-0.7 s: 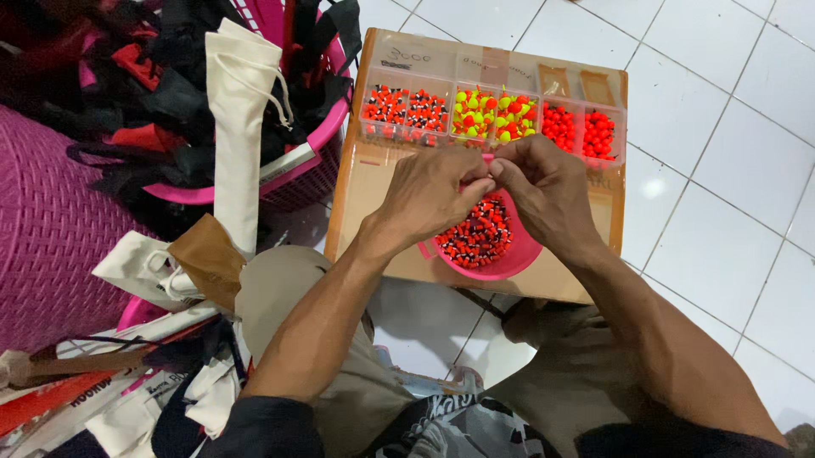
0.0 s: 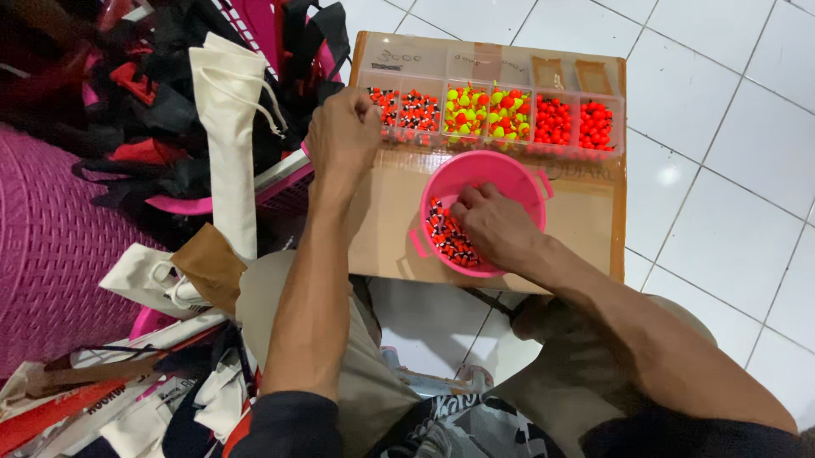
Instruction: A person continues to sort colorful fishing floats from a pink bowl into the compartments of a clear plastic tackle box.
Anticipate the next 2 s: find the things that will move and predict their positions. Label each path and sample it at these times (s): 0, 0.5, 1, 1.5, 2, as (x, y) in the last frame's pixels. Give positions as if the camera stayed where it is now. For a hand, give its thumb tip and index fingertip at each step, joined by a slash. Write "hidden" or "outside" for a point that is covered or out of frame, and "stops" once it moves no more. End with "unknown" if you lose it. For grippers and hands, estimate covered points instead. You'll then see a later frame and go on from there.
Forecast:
small orange and black fishing float: hidden hidden hidden (481, 180) (456, 158)
left hand: (375, 115)/(375, 119) (368, 107)/(370, 108) (414, 131)/(420, 136) (472, 183)/(486, 185) (449, 163)/(466, 159)
right hand: (474, 228)/(464, 215) (479, 231)/(471, 224) (479, 223)/(472, 216) (485, 195)/(483, 190) (504, 174)/(491, 171)

